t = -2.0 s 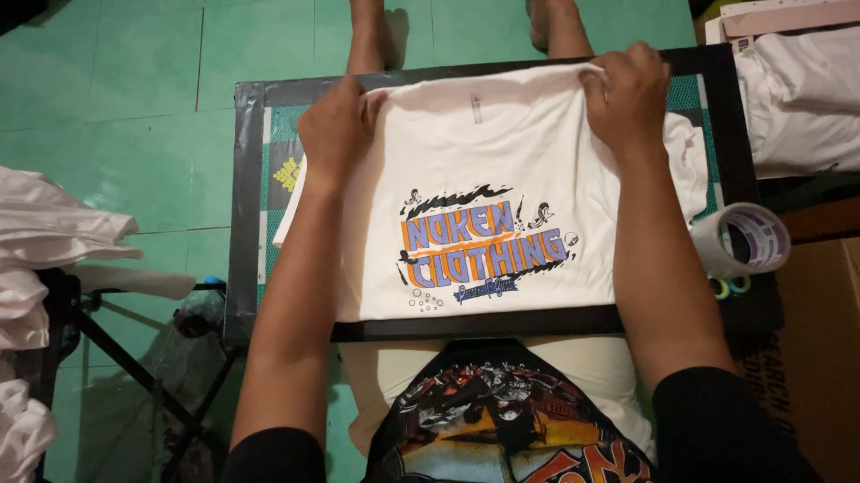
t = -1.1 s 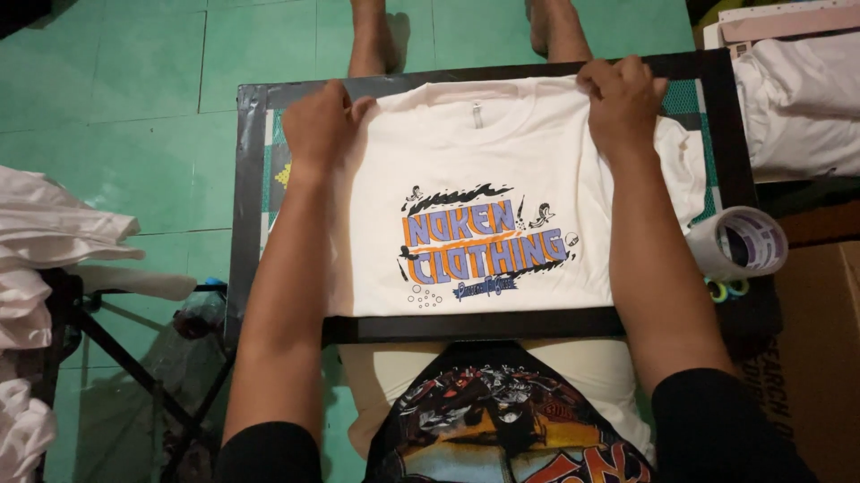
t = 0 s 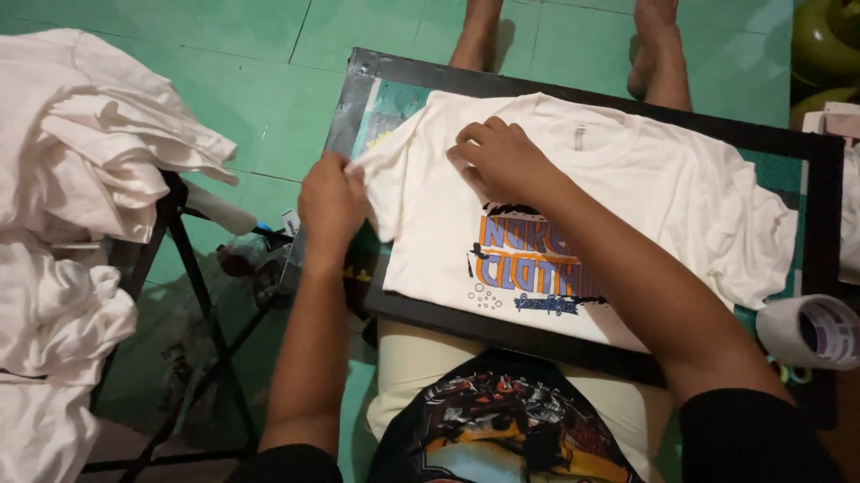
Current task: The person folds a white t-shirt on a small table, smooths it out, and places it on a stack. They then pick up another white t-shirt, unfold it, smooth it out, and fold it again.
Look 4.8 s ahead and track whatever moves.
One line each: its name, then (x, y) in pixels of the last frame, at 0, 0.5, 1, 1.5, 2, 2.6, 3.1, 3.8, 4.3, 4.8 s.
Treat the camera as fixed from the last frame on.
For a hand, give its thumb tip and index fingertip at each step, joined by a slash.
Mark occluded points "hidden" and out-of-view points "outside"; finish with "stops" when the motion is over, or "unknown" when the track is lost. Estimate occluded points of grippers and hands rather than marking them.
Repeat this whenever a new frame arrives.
left hand: (358, 170)/(346, 169) (350, 119)/(322, 117) (303, 116)/(294, 102) (333, 210)/(324, 190) (319, 216)/(326, 210) (404, 193)/(389, 156) (416, 196)/(393, 168) (421, 197)/(375, 153) (563, 212)/(557, 152) (681, 251)/(684, 173)
right hand: (468, 171)/(456, 159) (469, 175)/(456, 159) (471, 174)/(453, 159) (472, 175)/(450, 154) (472, 176)/(449, 156) (467, 182)/(450, 154) (469, 185)/(453, 158) (471, 184)/(455, 157) (681, 178)/(699, 148) (807, 218)/(795, 205)

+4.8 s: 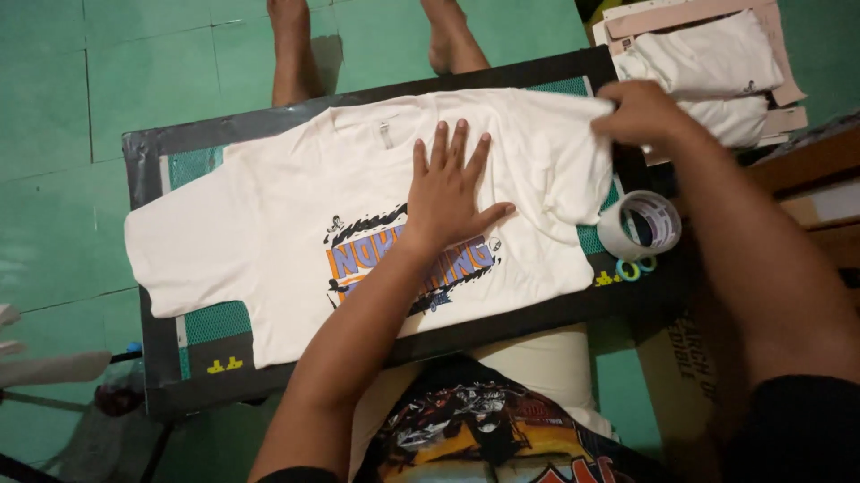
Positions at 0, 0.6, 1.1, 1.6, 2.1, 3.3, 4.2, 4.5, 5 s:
left hand: (514, 206)/(487, 136) (517, 207)/(489, 137) (493, 194)/(475, 141) (495, 194)/(474, 140) (469, 309)/(433, 237) (352, 231)/(322, 204) (525, 196)/(507, 134) (560, 192)/(532, 127) (562, 190)/(528, 123)
right hand: (601, 134)/(591, 124) (627, 78)/(643, 57) (564, 240)/(567, 223) (578, 246)/(576, 240) (498, 301)/(511, 228) (433, 229)/(439, 170) (608, 123)/(651, 126) (609, 131)/(624, 128) (623, 141)/(628, 116)

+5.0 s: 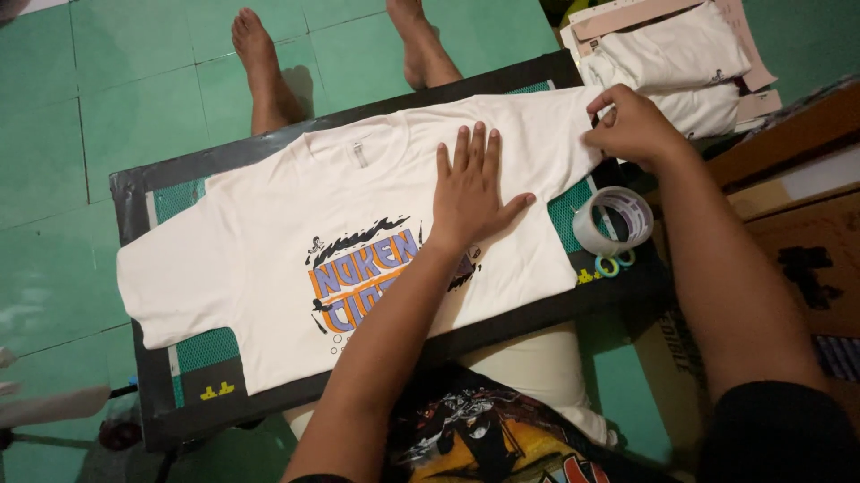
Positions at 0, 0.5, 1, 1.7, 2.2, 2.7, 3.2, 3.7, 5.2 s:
left hand: (533, 192)/(494, 130) (537, 193)/(494, 133) (536, 194)/(494, 132) (535, 193)/(493, 130) (538, 197)/(493, 133) (540, 200)/(494, 134) (537, 197)/(489, 129) (479, 170)/(442, 105) (178, 240)/(150, 217)
right hand: (589, 139)/(592, 115) (590, 141)/(597, 132) (604, 163)/(621, 126) (603, 79)/(614, 55) (584, 172)/(622, 151) (604, 173)/(617, 150) (564, 115)/(578, 69) (487, 148)/(480, 98) (335, 229)/(318, 178)

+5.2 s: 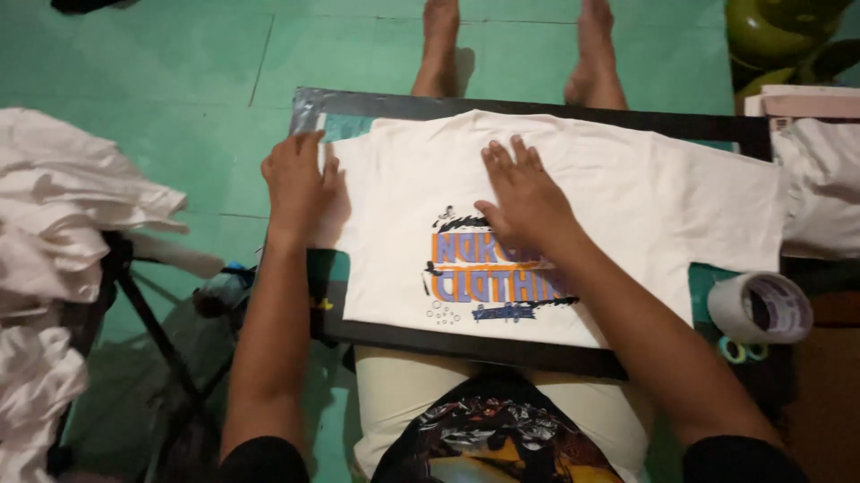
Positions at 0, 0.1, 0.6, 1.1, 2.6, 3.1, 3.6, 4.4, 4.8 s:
left hand: (336, 163)/(324, 135) (313, 163)/(297, 139) (285, 166)/(269, 155) (271, 168)/(255, 153) (376, 199)/(330, 157) (475, 197)/(455, 143) (465, 270)/(434, 208) (473, 315)/(436, 243) (543, 332)/(530, 252)
right hand: (476, 205)/(482, 155) (449, 217)/(448, 182) (316, 253)/(314, 249) (307, 257)/(305, 251) (478, 178)/(480, 135) (571, 177)/(593, 139) (584, 264)/(611, 214) (580, 327)/(640, 264) (580, 328)/(625, 279)

